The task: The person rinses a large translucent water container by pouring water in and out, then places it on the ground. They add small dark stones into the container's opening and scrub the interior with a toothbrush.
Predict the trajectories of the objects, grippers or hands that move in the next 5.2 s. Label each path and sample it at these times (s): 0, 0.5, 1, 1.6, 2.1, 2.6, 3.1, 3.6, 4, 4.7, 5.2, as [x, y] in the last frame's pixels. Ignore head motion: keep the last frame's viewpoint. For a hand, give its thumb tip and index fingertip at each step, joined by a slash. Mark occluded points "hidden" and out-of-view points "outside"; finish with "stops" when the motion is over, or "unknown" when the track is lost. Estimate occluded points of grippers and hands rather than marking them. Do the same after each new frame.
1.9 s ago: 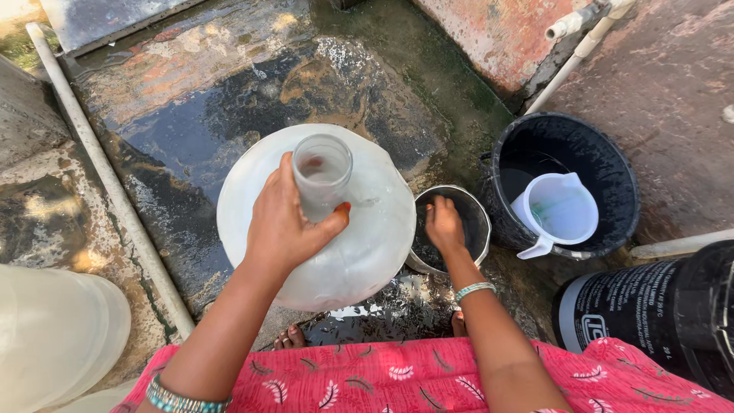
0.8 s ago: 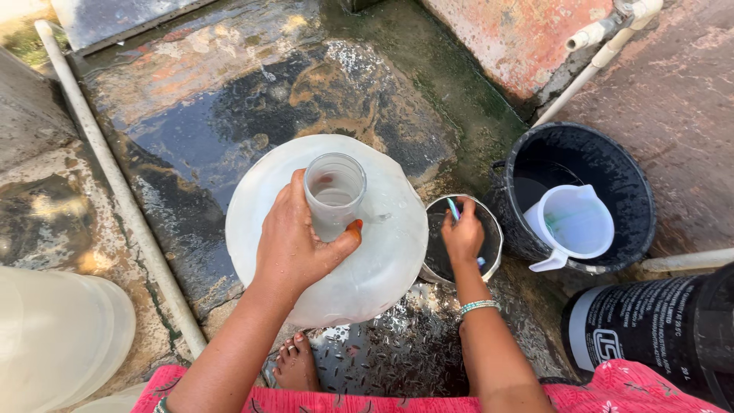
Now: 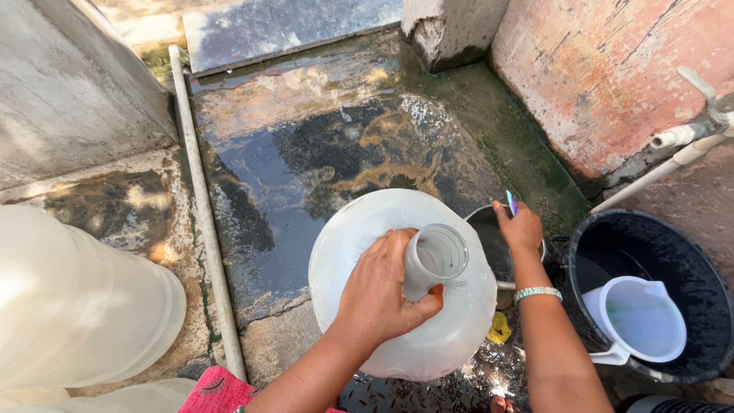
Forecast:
large translucent water container: [403, 283] [405, 303] [421, 326] [433, 325] [434, 320] [448, 341] [445, 341] [444, 340] [443, 340] [451, 347] [450, 348]
purple and teal toothbrush: [515, 213] [565, 179] [517, 309] [499, 338] [517, 321] [602, 340] [611, 364] [582, 341] [509, 333] [551, 364] [527, 371]
small steel pot: [500, 244] [610, 396] stops
left hand: [435, 292]/[417, 239] [449, 294]/[429, 242] [462, 322]/[450, 261] [474, 359]/[476, 286] [479, 349]/[481, 268] [500, 364]/[508, 290] [495, 359]/[503, 286] [498, 362]/[503, 282] [498, 362]/[502, 282] [517, 387]/[522, 302] [506, 386]/[520, 303]
right hand: [499, 204]/[513, 208] [585, 163]/[584, 151] [550, 288]/[545, 265] [503, 331]/[506, 313] [544, 305]/[542, 293] [658, 302]/[625, 300] [667, 327]/[639, 315] [641, 317]/[620, 306] [527, 323]/[523, 309] [576, 345]/[571, 333] [532, 356]/[531, 341]

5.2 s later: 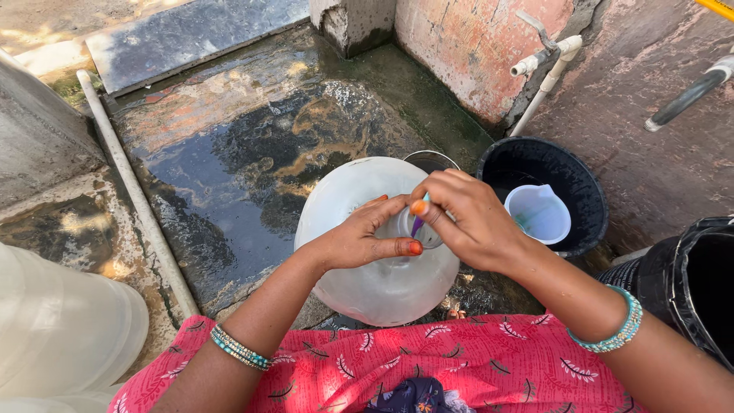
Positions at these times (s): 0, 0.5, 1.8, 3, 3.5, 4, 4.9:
large translucent water container: [377, 241] [376, 243] [373, 234] [363, 238] [365, 239] stops
purple and teal toothbrush: [419, 221] [411, 237] [431, 180] [456, 174] [437, 196] [401, 224] [417, 226]
left hand: [418, 252]/[423, 198] [408, 260]/[418, 215] [401, 236]/[406, 192] [403, 239]/[407, 192] [401, 241]/[405, 190] [399, 253]/[409, 197] [399, 264]/[413, 208]
right hand: [417, 206]/[420, 204] [408, 230]/[410, 220] [458, 144]/[445, 151] [513, 128]/[501, 135] [469, 171]/[456, 168] [402, 208]/[401, 206] [435, 207]/[434, 209]

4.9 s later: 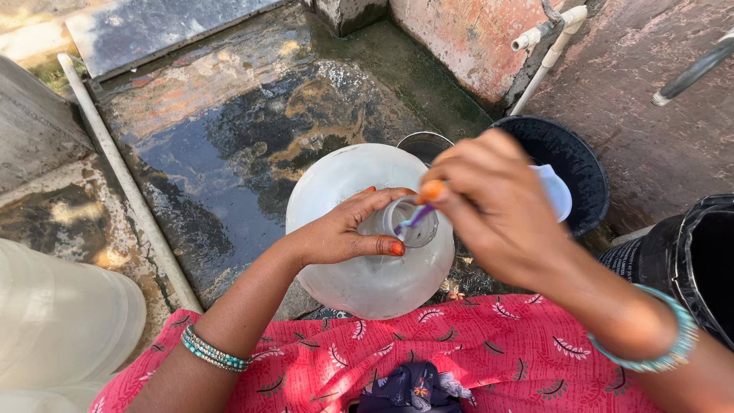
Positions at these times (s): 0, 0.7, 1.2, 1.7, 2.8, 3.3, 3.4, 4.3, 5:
large translucent water container: [369, 231] [370, 232] [372, 231] [373, 227] [378, 222] [385, 225] [383, 225] [380, 228] [369, 233]
purple and teal toothbrush: [417, 216] [434, 224] [427, 208] [412, 212] [418, 206] [424, 208] [425, 208] [436, 212] [397, 198]
left hand: [399, 254]/[414, 197] [398, 254]/[413, 198] [395, 260]/[412, 206] [388, 250]/[403, 199] [369, 230]/[396, 181] [370, 234]/[400, 201] [372, 236]/[400, 203] [376, 242]/[414, 205] [398, 217]/[412, 207]
right hand: [436, 196]/[435, 198] [440, 192]/[439, 198] [437, 173]/[440, 186] [420, 189]/[424, 192] [416, 188]/[417, 178] [405, 212]/[409, 205] [395, 212]/[400, 207] [446, 174]/[445, 178] [484, 124]/[459, 120]

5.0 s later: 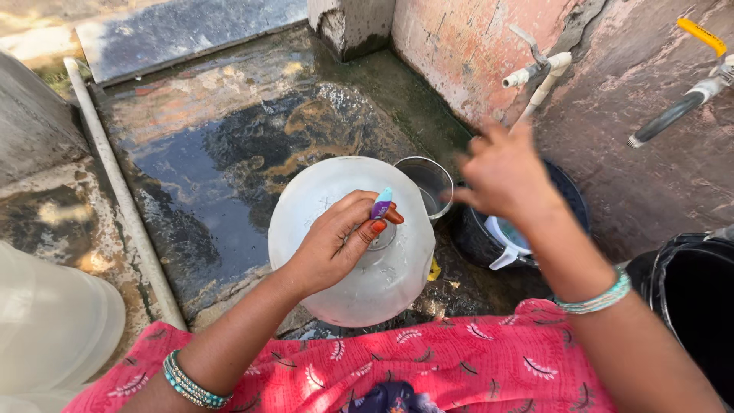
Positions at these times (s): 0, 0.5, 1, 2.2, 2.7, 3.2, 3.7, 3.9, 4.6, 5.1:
large translucent water container: [352, 241] [347, 244] [334, 256] [349, 240] [351, 240] [348, 239] [351, 238] [353, 234] [348, 236] [344, 227]
purple and teal toothbrush: [381, 208] [387, 208] [377, 228] [378, 220] [375, 234] [374, 235] [374, 234] [380, 237] [387, 202] [380, 214]
left hand: [381, 227]/[396, 217] [387, 230]/[393, 214] [400, 266]/[400, 204] [396, 269]/[399, 206] [395, 272]/[394, 225] [394, 274]/[400, 226] [396, 276]/[397, 208] [387, 281]/[381, 197] [379, 257]/[384, 195] [353, 273]/[370, 190]
right hand: [466, 140]/[444, 134] [388, 209]/[385, 195] [390, 217]/[386, 209] [395, 207]/[390, 204] [380, 227]/[378, 221] [373, 237]/[378, 232] [372, 220]/[377, 219] [382, 226]/[384, 222] [394, 183]/[392, 180] [386, 201]/[385, 194]

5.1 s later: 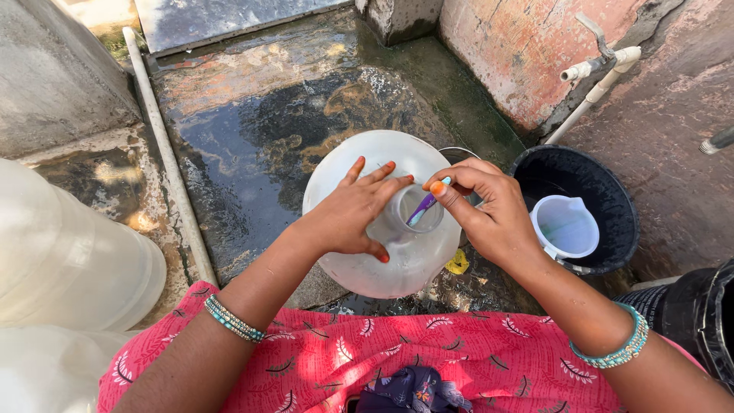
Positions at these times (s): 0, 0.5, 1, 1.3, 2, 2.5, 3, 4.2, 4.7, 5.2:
large translucent water container: [382, 213] [368, 220] [376, 218] [379, 215] [383, 214] [381, 215] [379, 213] [381, 208] stops
purple and teal toothbrush: [425, 203] [457, 211] [459, 204] [432, 209] [423, 219] [423, 215] [446, 189] [414, 202] stops
left hand: [385, 260]/[413, 179] [381, 253]/[402, 188] [397, 254]/[412, 188] [395, 251]/[411, 185] [397, 257]/[419, 191] [399, 255]/[418, 189] [413, 274]/[413, 182] [404, 247]/[416, 188] [395, 245]/[409, 176] [395, 244]/[404, 174]
right hand: [434, 190]/[432, 184] [500, 186]/[488, 185] [493, 177]/[480, 182] [456, 202]/[452, 200] [425, 209]/[427, 204] [423, 199]/[430, 195] [471, 157]/[456, 172] [422, 180]/[421, 177] [429, 187]/[426, 182] [437, 195]/[432, 188]

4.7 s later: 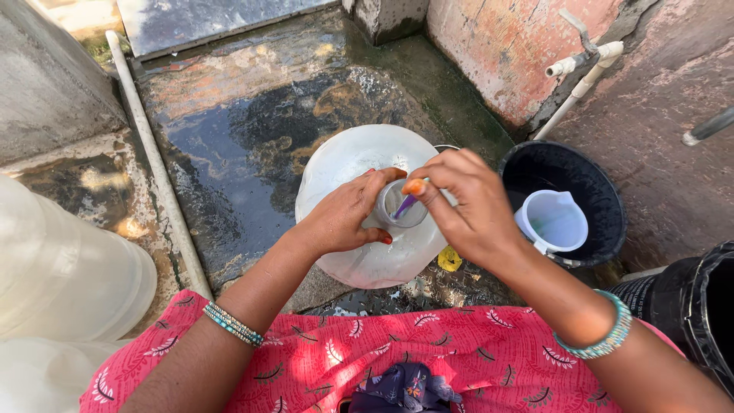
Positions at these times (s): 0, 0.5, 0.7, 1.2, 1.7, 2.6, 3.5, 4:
purple and teal toothbrush: [406, 203] [411, 204] [413, 200] [415, 210] [418, 198] [462, 199] [409, 199] [413, 207]
left hand: [391, 245]/[402, 176] [391, 245]/[398, 174] [390, 245]/[400, 175] [407, 237]/[404, 179] [412, 229]/[404, 175] [404, 249]/[413, 195] [400, 240]/[400, 185] [395, 237]/[398, 182]
right hand: [421, 186]/[418, 182] [429, 195]/[424, 188] [426, 185]/[424, 180] [422, 201]/[419, 193] [416, 201]/[419, 196] [493, 168]/[474, 166] [422, 186]/[416, 182] [431, 192]/[429, 187]

